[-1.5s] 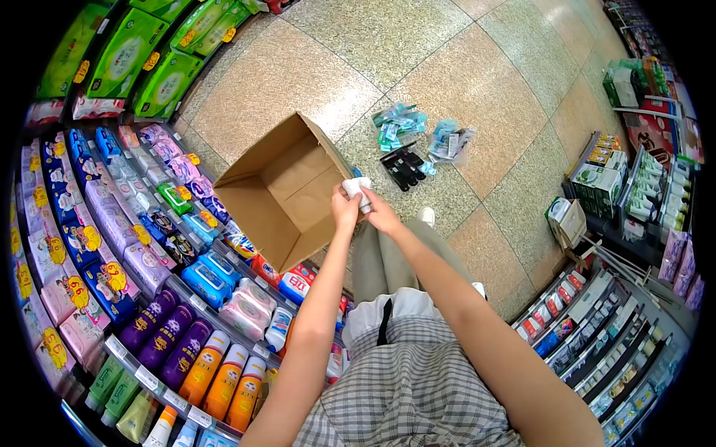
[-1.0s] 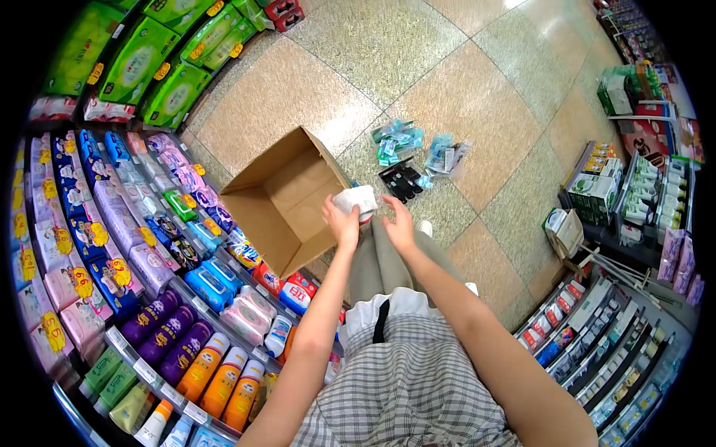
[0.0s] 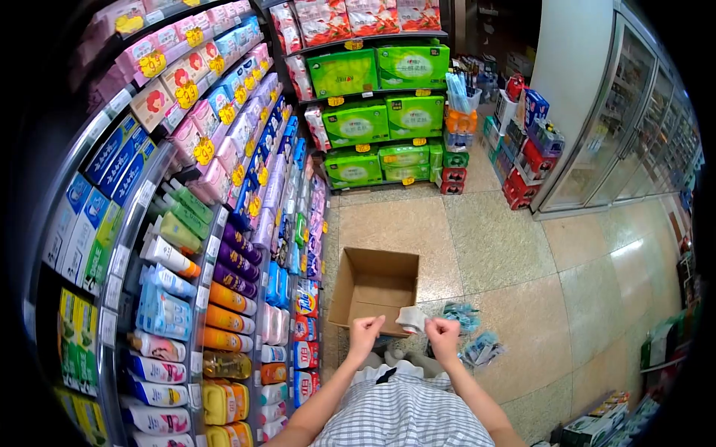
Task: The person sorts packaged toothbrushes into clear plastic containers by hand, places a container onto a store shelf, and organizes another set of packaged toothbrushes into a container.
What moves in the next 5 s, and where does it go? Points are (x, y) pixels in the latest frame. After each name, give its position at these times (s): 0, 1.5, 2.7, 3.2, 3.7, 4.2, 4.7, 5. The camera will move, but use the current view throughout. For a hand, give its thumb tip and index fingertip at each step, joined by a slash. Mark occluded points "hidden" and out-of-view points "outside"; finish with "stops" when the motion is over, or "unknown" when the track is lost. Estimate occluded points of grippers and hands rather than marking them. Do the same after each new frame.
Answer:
left hand: (383, 316)/(377, 334) (426, 443)/outside outside outside (476, 387)/(477, 385) (475, 351)/(475, 349) (467, 372)/(475, 365) (464, 372)/(473, 364)
right hand: (426, 320)/(436, 335) (550, 404)/(551, 416) outside outside (514, 390)/(511, 387) (496, 353)/(497, 350) (480, 371)/(481, 367) (483, 370)/(482, 367)

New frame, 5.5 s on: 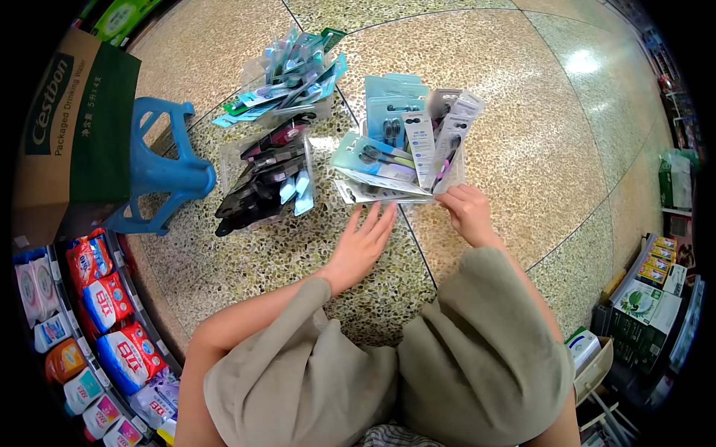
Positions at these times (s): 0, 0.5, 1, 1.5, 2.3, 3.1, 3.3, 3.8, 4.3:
teal twin toothbrush pack: (377, 158) (377, 158) (377, 158) (399, 169) (444, 158) (444, 158) (442, 159) stops
teal twin toothbrush pack: hidden hidden hidden (404, 144) (424, 137) (419, 129) stops
white pack with green toothbrush: (375, 191) (375, 191) (375, 191) (375, 191) (375, 191) (391, 182) (387, 165) (391, 155) (381, 154)
left hand: (369, 244)/(392, 212) (377, 249)/(400, 231) (340, 157)/(339, 140) (395, 132)/(397, 122) (433, 105)/(440, 96) (368, 175)/(374, 169) (379, 147)/(373, 140) (390, 134)/(385, 118) (381, 129)/(375, 116)
right hand: (453, 208)/(441, 201) (437, 206)/(435, 190) (376, 193)/(369, 178) (408, 171)/(407, 162) (464, 161)/(461, 153) (454, 158)/(461, 149) (451, 162)/(459, 151) (443, 161)/(453, 152) (453, 155)/(455, 148)

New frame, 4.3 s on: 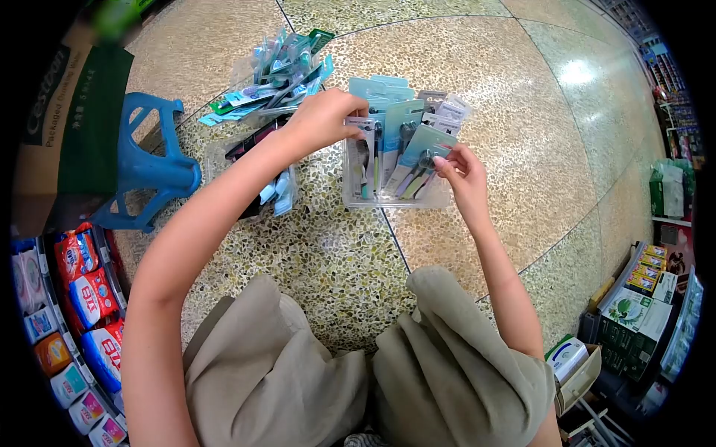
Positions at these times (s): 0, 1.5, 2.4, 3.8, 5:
teal twin toothbrush pack: (421, 162) (536, 171) (382, 167) (370, 180) (372, 192)
teal twin toothbrush pack: (402, 132) (402, 132) (402, 132) (370, 166) (369, 172)
teal twin toothbrush pack: (371, 126) (371, 126) (366, 124) (366, 125) (364, 154)
white pack with green toothbrush: (361, 156) (440, 160) (449, 133) stops
left hand: (363, 131)/(358, 118) (445, 131)/(452, 123) (354, 116)/(354, 101) (356, 104)/(356, 92) (386, 100)/(390, 80)
right hand: (436, 159)/(439, 152) (594, 167)/(608, 150) (399, 155)/(405, 145) (387, 179)/(392, 170) (388, 187)/(393, 177)

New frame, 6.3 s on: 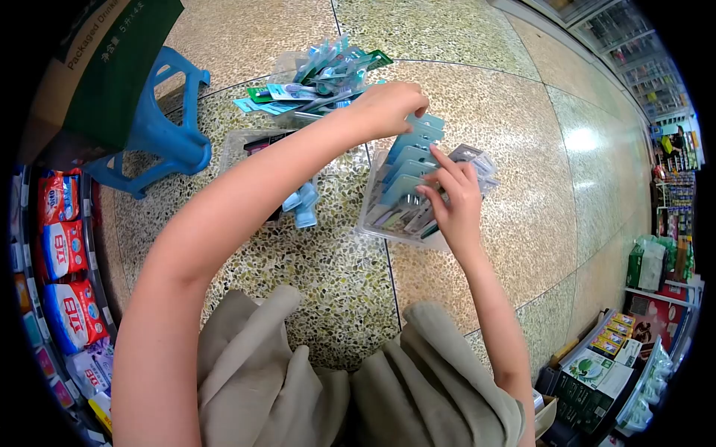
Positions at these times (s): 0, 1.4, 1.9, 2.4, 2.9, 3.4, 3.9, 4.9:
teal twin toothbrush pack: (407, 208) (414, 198) (434, 184) (429, 187) (435, 196) (465, 191) (406, 206) (402, 198)
teal twin toothbrush pack: (399, 190) (399, 184) (401, 185) (401, 183) (398, 187) (397, 186) (395, 173) (407, 167)
teal twin toothbrush pack: (407, 172) (405, 152) (409, 155) (408, 141) (406, 150) (406, 152) (408, 151) (411, 155)
left hand: (412, 128)/(414, 115) (410, 123)/(413, 108) (406, 159)/(401, 131) (398, 158)/(395, 131) (397, 156)/(395, 129) (397, 156)/(395, 129) (397, 152)/(398, 129) (408, 135)/(407, 129)
right hand: (422, 189)/(432, 182) (416, 168)/(427, 159) (446, 164)/(449, 146) (446, 157)/(437, 134) (454, 172)/(455, 165) (497, 173)/(500, 163) (413, 195)/(416, 187) (396, 192)/(401, 174)

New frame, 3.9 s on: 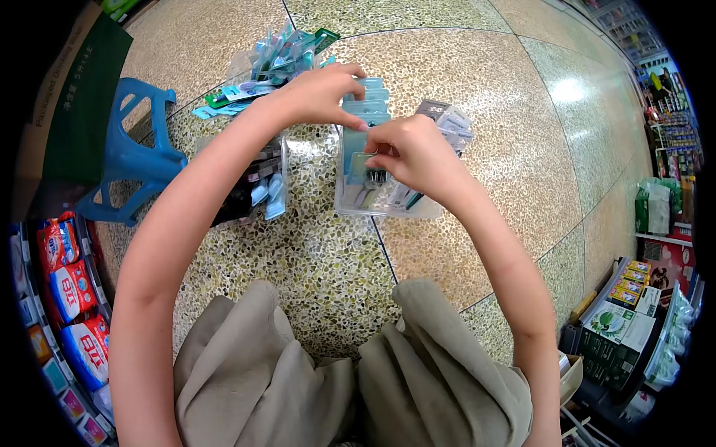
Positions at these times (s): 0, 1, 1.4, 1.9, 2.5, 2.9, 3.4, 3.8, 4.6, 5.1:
teal twin toothbrush pack: (368, 177) (365, 169) (361, 167) (367, 176) (366, 178) (395, 189) stops
teal twin toothbrush pack: (368, 121) (366, 123) (360, 118) (370, 121) (368, 122) hidden hidden hidden (385, 125) (385, 125)
white pack with green toothbrush: (432, 174) (432, 174) (432, 174) (432, 174) (432, 174) (432, 174) (432, 174) (432, 174) (478, 188) (478, 190)
white single toothbrush pack: (434, 152) (434, 152) (434, 152) (434, 152) (434, 152) (434, 152) (434, 152) (434, 152) (441, 166) (440, 175)
left hand: (354, 123)/(352, 100) (362, 103)/(359, 97) (359, 103)/(355, 95) (366, 73)/(345, 52) (351, 76)/(382, 96) (427, 129)/(395, 68) (408, 160)/(408, 112) (421, 137)/(422, 120) (433, 145)/(441, 135) (433, 154)/(440, 148)
right hand: (373, 164)/(375, 154) (357, 165)/(358, 144) (354, 154)/(354, 131) (389, 138)/(406, 104) (402, 108)/(386, 99) (470, 103)/(450, 75) (487, 120)/(488, 94) (483, 136)/(484, 121) (459, 174)/(458, 162) (459, 189)/(460, 181)

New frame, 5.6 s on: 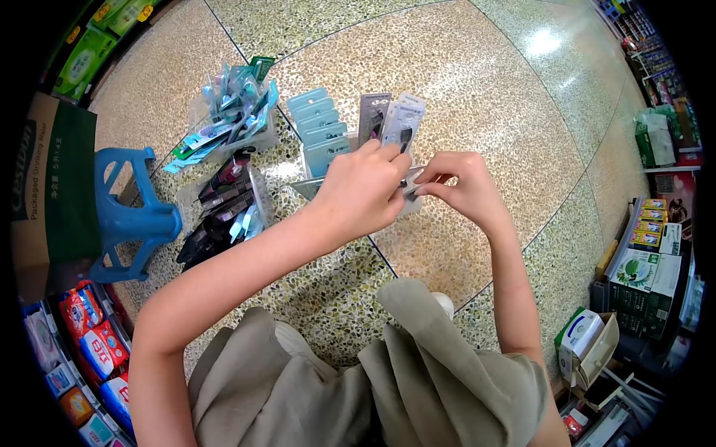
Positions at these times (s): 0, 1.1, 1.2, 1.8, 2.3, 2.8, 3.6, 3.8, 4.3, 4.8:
white pack with purple toothbrush: (402, 130) (418, 162) (417, 156) (395, 165) hidden hidden hidden hidden hidden hidden
white pack with black toothbrush: hidden (404, 129) (404, 129) (398, 128) (383, 154) (381, 153) (395, 142) (396, 141) (405, 151) (411, 180)
left hand: (398, 191)/(399, 173) (399, 191)/(399, 171) (400, 192)/(399, 173) (394, 203)/(408, 182) (388, 213)/(409, 185) (386, 204)/(406, 179) (390, 206)/(408, 184) (393, 209)/(408, 188) (396, 210)/(405, 192) (392, 214)/(403, 196)
right hand: (421, 193)/(421, 181) (427, 155)/(422, 157) (426, 151)/(422, 145) (420, 153)/(384, 153) (400, 142)/(393, 135) (389, 154)/(389, 142) (420, 129)/(416, 112) (416, 126)/(418, 107) (419, 143)/(418, 126) (417, 174)/(412, 166)

